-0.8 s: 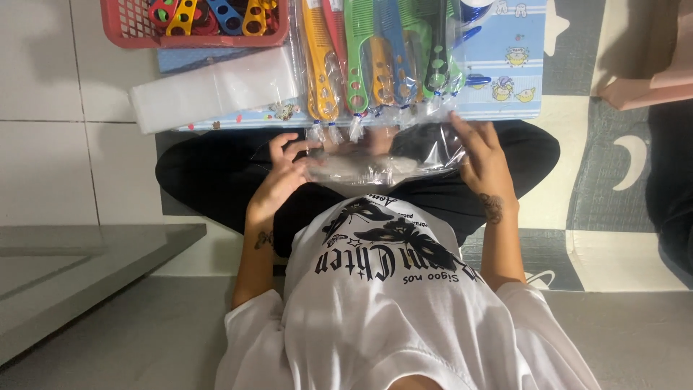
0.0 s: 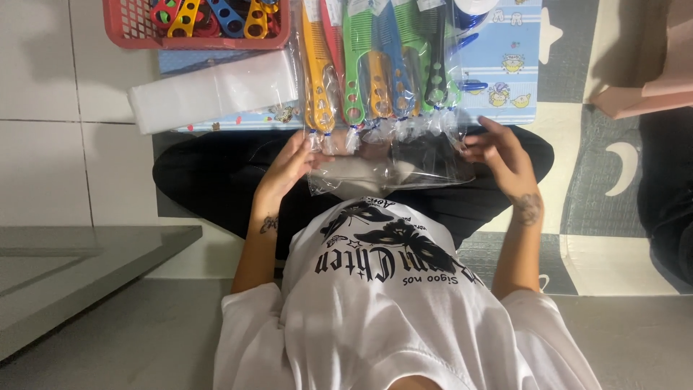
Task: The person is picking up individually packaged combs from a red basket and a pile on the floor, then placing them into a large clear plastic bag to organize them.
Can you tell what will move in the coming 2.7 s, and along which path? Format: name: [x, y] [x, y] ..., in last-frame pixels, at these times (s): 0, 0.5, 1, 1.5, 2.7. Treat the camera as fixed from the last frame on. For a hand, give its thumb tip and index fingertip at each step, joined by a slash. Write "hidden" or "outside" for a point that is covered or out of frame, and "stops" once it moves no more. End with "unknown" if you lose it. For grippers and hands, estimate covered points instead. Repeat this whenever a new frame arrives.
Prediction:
large clear plastic bag of packaged combs: [381, 89] [389, 92] [429, 21] outside outside
left hand: [311, 142]/[322, 133] [328, 160]/[333, 158] outside outside outside
right hand: [486, 147]/[481, 117] [462, 133]/[453, 125] [647, 9]/[615, 41] outside outside

